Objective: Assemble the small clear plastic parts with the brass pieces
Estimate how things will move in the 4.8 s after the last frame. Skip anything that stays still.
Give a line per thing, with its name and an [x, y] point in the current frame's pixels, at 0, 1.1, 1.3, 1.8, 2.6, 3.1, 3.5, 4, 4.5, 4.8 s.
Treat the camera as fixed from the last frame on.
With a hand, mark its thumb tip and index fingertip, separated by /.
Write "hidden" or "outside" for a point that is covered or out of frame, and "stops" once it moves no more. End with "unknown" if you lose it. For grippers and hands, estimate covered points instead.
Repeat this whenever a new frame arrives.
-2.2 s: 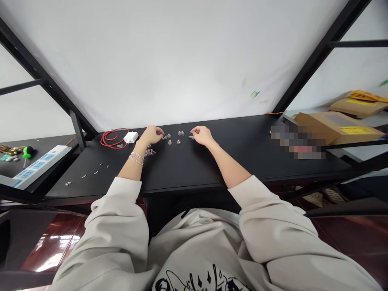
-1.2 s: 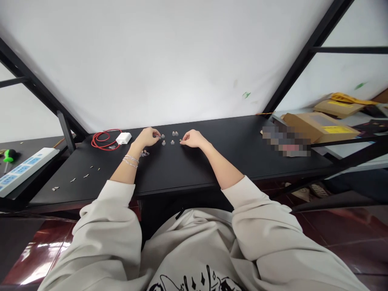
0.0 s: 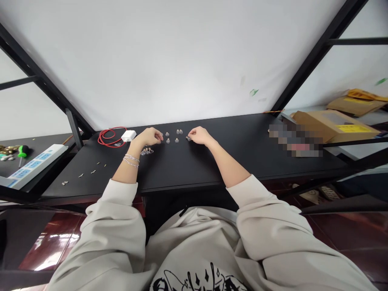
clear plastic part with brass insert: [188, 139] [181, 140] [181, 140] [181, 140] [187, 141] [191, 139] [195, 136] [191, 142] [170, 159] [156, 159]
left hand: [158, 143]/[162, 141] [157, 141]/[159, 139] [157, 141]/[159, 139] [158, 141]/[160, 140] [163, 140]/[162, 141] [157, 138]/[159, 137] [158, 135]/[163, 133] [157, 136]/[163, 132] [156, 134]/[161, 130] [154, 134]/[159, 130]
right hand: [190, 136]/[188, 138] [188, 136]/[185, 136] [187, 136]/[184, 135] [187, 136]/[183, 136] [187, 142]/[185, 138] [189, 135]/[188, 133] [196, 132]/[194, 131] [192, 136]/[190, 135] [175, 161]/[173, 155] [162, 169]/[157, 158]

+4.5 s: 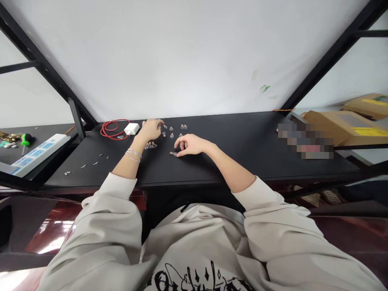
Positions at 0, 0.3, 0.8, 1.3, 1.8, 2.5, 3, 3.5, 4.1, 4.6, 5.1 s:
clear plastic part with brass insert: [173, 154] [160, 154] [164, 146] [164, 146] [164, 146] [164, 146] [164, 146] [163, 148] [167, 145] stops
left hand: [159, 128]/[164, 125] [157, 128]/[162, 124] [159, 128]/[163, 125] [158, 128]/[162, 126] [160, 130]/[168, 127] [158, 130]/[164, 129] [158, 129]/[162, 128] [162, 149]/[163, 144] [149, 127]/[151, 125] [153, 127]/[154, 126] [153, 128]/[155, 127]
right hand: [178, 157]/[176, 150] [164, 164]/[160, 153] [172, 147]/[171, 146] [179, 142]/[178, 140] [180, 144]/[174, 141] [179, 144]/[175, 141] [179, 144]/[175, 142] [180, 140]/[178, 139] [191, 131]/[190, 130] [181, 136]/[181, 130] [180, 134]/[180, 132]

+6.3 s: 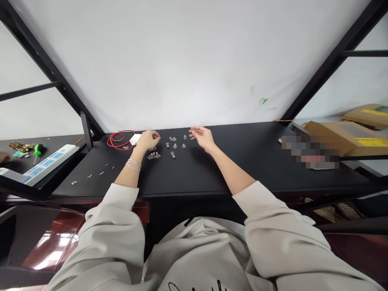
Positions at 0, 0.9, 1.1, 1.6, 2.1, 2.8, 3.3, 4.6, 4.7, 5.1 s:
small clear plastic part: [192, 131] [197, 126] [198, 127] [203, 135] [201, 137] [201, 136] [201, 136] [210, 132] [207, 133] [205, 134]
left hand: [158, 139]/[160, 139] [169, 132]/[169, 133] [201, 134]/[197, 128] [201, 137]/[203, 137] stops
right hand: [189, 130]/[191, 129] [195, 122]/[195, 127] [198, 123]/[197, 126] [201, 135]/[203, 136] [200, 136]/[202, 137] [200, 136]/[202, 137] [200, 135]/[201, 137] [208, 131]/[208, 133] [205, 132]/[206, 133] [203, 134]/[204, 134]

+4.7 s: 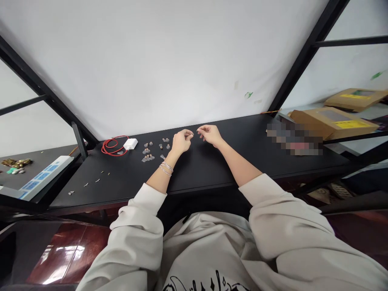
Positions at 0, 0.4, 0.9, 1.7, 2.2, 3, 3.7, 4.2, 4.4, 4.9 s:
small clear plastic part: [198, 131] [196, 132] [194, 134] [195, 135] [193, 137] stops
right hand: [196, 130]/[197, 131] [194, 132]/[196, 132] [194, 135]/[196, 133] [196, 134]/[197, 135] [192, 135]/[194, 135] [196, 141]/[193, 139] [193, 141]/[191, 135] [192, 140]/[192, 138] stops

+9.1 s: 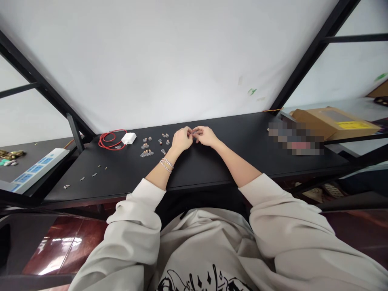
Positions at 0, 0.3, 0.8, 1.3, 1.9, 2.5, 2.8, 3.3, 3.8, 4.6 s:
small clear plastic part: [192, 133] [192, 133] [194, 132] [194, 131] [193, 132] [181, 131] [185, 133] [190, 136] stops
left hand: [190, 135]/[193, 134] [190, 135]/[193, 133] [191, 135]/[195, 132] [192, 136]/[194, 131] [191, 135]/[193, 135] [177, 135]/[177, 132] [184, 136]/[185, 135] [190, 136]/[190, 137] stops
right hand: [192, 136]/[192, 133] [192, 135]/[193, 132] [191, 132]/[192, 130] [194, 133]/[193, 130] [191, 132]/[190, 130] [202, 128]/[199, 126] [209, 129]/[208, 127] [201, 135]/[198, 135] [196, 134]/[193, 132] [205, 134]/[203, 134]

